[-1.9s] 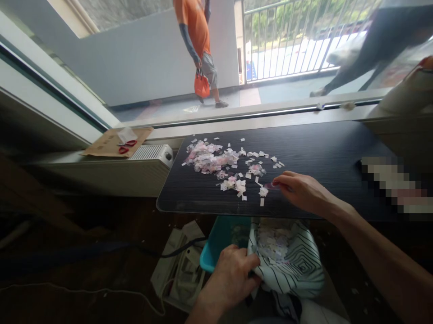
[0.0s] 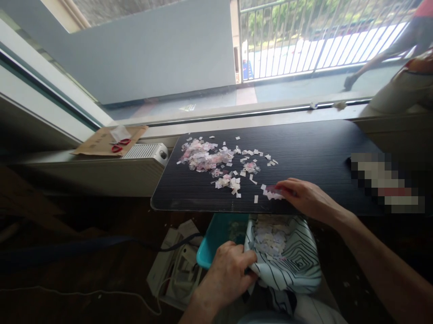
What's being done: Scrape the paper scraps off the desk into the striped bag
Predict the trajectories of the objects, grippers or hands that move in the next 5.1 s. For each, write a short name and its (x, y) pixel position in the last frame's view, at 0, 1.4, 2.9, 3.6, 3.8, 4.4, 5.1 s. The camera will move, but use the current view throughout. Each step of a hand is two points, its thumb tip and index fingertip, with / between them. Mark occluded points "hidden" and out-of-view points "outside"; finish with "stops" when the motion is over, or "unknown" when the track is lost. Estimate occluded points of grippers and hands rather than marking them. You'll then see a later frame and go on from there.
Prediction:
pink translucent scraper: (273, 192) (277, 217) (255, 176) (257, 173) (260, 175) (256, 181) (256, 192)
striped bag: (283, 253) (281, 251) (282, 256) (282, 254) (284, 254) (293, 260) (292, 261)
left hand: (252, 269)/(251, 271) (252, 266)/(251, 268) (255, 276)/(250, 272) (256, 275)/(249, 272) (257, 275)/(251, 271) (263, 283)/(257, 276) (265, 287)/(258, 278)
right hand: (285, 189)/(276, 187) (288, 213)/(275, 212) (259, 176)/(257, 174) (265, 172)/(260, 171) (271, 178)/(264, 177) (268, 186)/(261, 184) (265, 193)/(259, 194)

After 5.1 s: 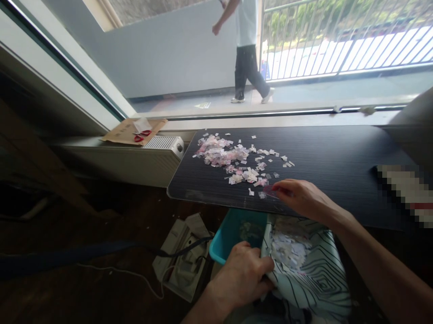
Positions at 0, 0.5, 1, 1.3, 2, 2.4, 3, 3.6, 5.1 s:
pink translucent scraper: (270, 191) (270, 195) (270, 198) (261, 190) (283, 192) (263, 182) (270, 178) (283, 191) (267, 182)
striped bag: (302, 264) (313, 269) (316, 270) (309, 266) (289, 255) (287, 255) (288, 255) (284, 252) (284, 260)
teal plastic bin: (237, 234) (242, 235) (243, 235) (239, 234) (228, 232) (227, 232) (227, 232) (225, 231) (222, 235)
left hand: (272, 285)/(265, 275) (278, 290)/(271, 277) (281, 288)/(273, 277) (275, 285)/(268, 275) (260, 275)/(256, 268) (257, 275)/(254, 269) (258, 274)/(254, 269) (256, 270)/(253, 267) (254, 278)/(249, 277)
right hand: (280, 192)/(273, 194) (281, 195)/(274, 196) (277, 203)/(270, 205) (268, 195)/(261, 196) (288, 192)/(287, 194) (269, 184)/(267, 187) (278, 180)/(276, 183) (288, 191)/(287, 194) (272, 183)/(271, 185)

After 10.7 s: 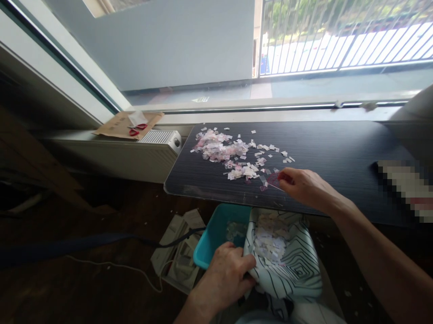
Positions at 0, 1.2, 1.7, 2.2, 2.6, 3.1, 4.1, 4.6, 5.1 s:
pink translucent scraper: (274, 180) (279, 181) (297, 179) (304, 187) (306, 187) (300, 201) (289, 156) (267, 154) (282, 182)
striped bag: (282, 254) (284, 255) (286, 255) (290, 258) (297, 260) (304, 260) (294, 245) (290, 243) (286, 241)
teal plastic bin: (221, 231) (223, 232) (224, 231) (226, 232) (232, 231) (237, 231) (232, 231) (231, 228) (230, 225)
left hand: (252, 275)/(249, 273) (253, 275)/(251, 273) (255, 274)/(252, 274) (258, 276)/(254, 277) (263, 276)/(260, 278) (269, 275)/(266, 277) (264, 271)/(254, 269) unknown
right hand: (281, 181)/(280, 184) (287, 183)/(285, 186) (305, 182)/(302, 184) (312, 187)/(310, 189) (318, 190)/(311, 190) (312, 197)/(303, 198) (300, 156)/(291, 158) (277, 153)/(268, 156) (298, 189)/(287, 185)

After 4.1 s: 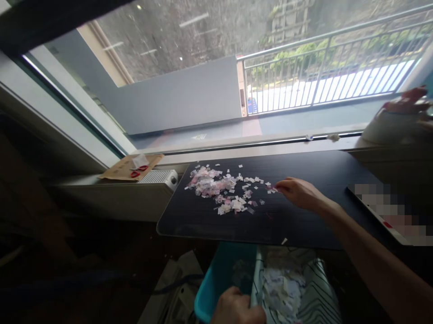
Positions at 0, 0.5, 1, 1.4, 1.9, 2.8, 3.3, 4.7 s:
pink translucent scraper: (273, 188) (254, 187) (268, 215) (282, 227) (296, 229) (295, 240) (290, 235) (289, 240)
striped bag: (294, 288) (291, 286) (287, 284) (294, 305) (300, 306) (297, 304) (295, 302) (295, 296)
teal plastic bin: (227, 274) (226, 270) (226, 267) (229, 265) (232, 266) (230, 266) (229, 265) (228, 268)
right hand: (281, 188)/(275, 189) (262, 186)/(256, 188) (282, 221)/(273, 217) (293, 231)/(286, 226) (308, 232)/(301, 226) (309, 245)/(299, 242) (304, 239)/(294, 234) (298, 241)/(291, 241)

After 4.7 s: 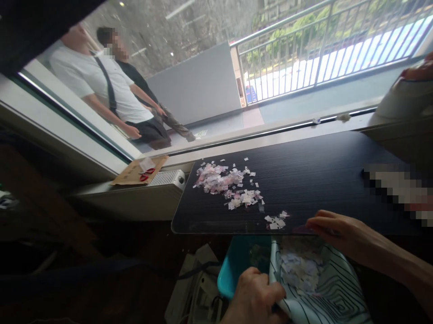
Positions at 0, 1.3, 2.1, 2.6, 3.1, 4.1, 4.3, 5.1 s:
pink translucent scraper: (304, 229) (299, 215) (299, 209) (288, 202) (285, 201) (284, 201) (283, 203) (291, 207)
striped bag: (315, 281) (314, 286) (315, 288) (314, 287) (313, 290) (309, 272) stops
left hand: (285, 318)/(277, 302) (286, 315)/(278, 306) (281, 310)/(278, 308) (282, 311)/(278, 308) (283, 314)/(278, 309) (289, 313)/(275, 300) (288, 305)/(274, 300) (295, 311)/(273, 300)
right hand: (314, 229)/(307, 229) (311, 216)/(302, 209) (314, 213)/(303, 206) (301, 203)/(290, 199) (296, 201)/(287, 197) (294, 201)/(284, 197) (296, 202)/(286, 199) (307, 206)/(297, 206)

